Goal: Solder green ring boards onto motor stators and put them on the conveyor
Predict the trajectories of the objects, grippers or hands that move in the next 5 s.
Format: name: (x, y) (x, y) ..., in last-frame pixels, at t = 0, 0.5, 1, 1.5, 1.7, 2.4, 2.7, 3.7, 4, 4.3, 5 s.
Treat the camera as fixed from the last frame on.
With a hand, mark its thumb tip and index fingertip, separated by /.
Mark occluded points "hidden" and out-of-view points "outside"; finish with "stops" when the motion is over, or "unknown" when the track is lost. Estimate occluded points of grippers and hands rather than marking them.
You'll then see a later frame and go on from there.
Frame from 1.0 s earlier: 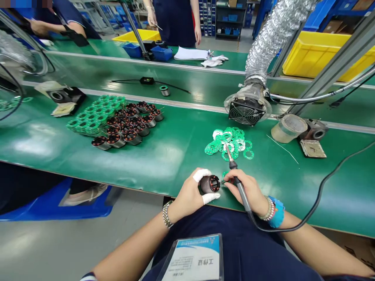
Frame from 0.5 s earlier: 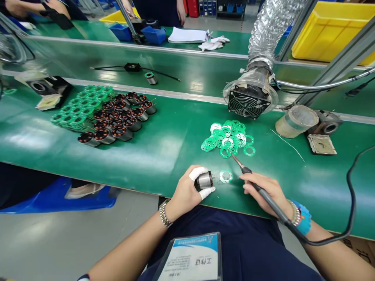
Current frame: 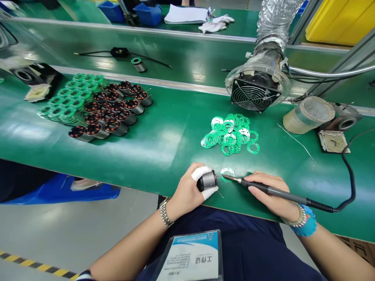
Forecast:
soldering iron: (267, 189) (263, 188) (264, 189) (265, 190) (267, 191) (269, 189) (263, 190) (263, 192) (265, 191) (331, 168) (345, 154)
right hand: (249, 186)/(244, 182) (248, 187)/(242, 182) (248, 187)/(241, 182) (250, 188)/(243, 184) (252, 190)/(245, 186) (253, 189)/(247, 185) (247, 188)/(240, 184) (248, 190)/(241, 186) (250, 189)/(243, 184) (305, 156)/(305, 147) (316, 144)/(320, 131)

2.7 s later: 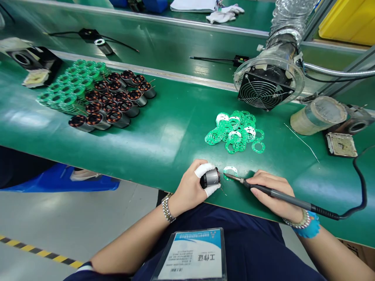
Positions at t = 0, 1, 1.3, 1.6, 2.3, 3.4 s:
motor stator with copper windings: (210, 178) (210, 178) (210, 178) (209, 178) (211, 178) (218, 181)
soldering iron: (270, 191) (269, 193) (272, 193) (344, 172) (359, 159) (268, 187)
green ring board: (230, 173) (230, 173) (230, 173) (230, 173) (230, 173) (241, 179)
right hand: (252, 188)/(246, 184) (253, 190)/(246, 185) (256, 189)/(249, 183) (316, 158)/(317, 149) (328, 147)/(333, 133) (242, 189)/(246, 172)

